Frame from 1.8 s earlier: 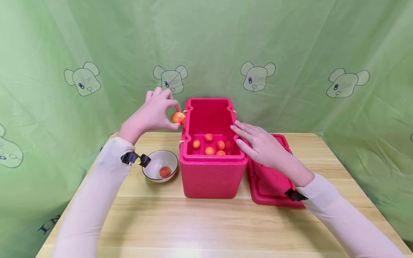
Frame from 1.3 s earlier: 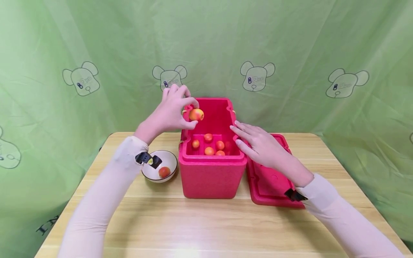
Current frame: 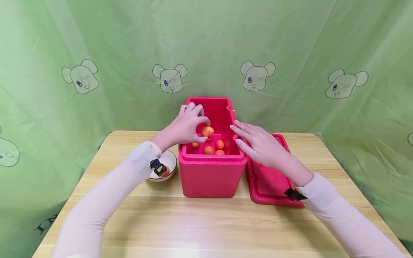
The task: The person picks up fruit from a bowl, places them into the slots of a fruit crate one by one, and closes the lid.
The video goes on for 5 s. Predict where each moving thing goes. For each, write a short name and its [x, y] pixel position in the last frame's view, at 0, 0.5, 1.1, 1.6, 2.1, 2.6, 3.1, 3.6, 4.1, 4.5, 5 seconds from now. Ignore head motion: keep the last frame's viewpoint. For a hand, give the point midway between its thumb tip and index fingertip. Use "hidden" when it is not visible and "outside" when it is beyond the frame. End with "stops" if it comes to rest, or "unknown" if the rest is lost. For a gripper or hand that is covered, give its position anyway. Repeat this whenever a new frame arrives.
left hand: [217, 131] [218, 133] [219, 132] [217, 128] [197, 124] [182, 134] [177, 152] [175, 165] [175, 168] stops

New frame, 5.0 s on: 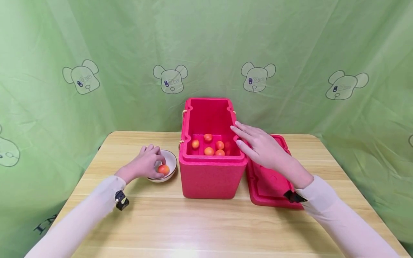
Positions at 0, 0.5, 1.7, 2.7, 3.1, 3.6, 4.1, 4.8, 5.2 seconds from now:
orange-red small fruit: [164, 169] [162, 167] [170, 121] [207, 122] [207, 127] [207, 129] hidden hidden hidden
left hand: [174, 170] [173, 168] [181, 123] [215, 124] [217, 128] [217, 130] [218, 129] [217, 129] [217, 125]

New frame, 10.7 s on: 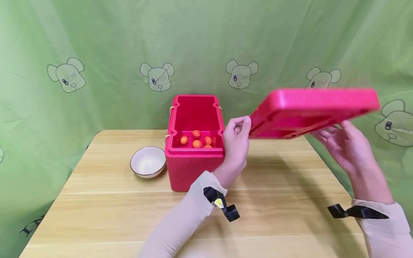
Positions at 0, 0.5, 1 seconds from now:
red foam crate lid: [307, 113] [286, 128] [248, 114]
left hand: [259, 118] [247, 106] [216, 96]
right hand: [340, 116] [317, 108] [292, 90]

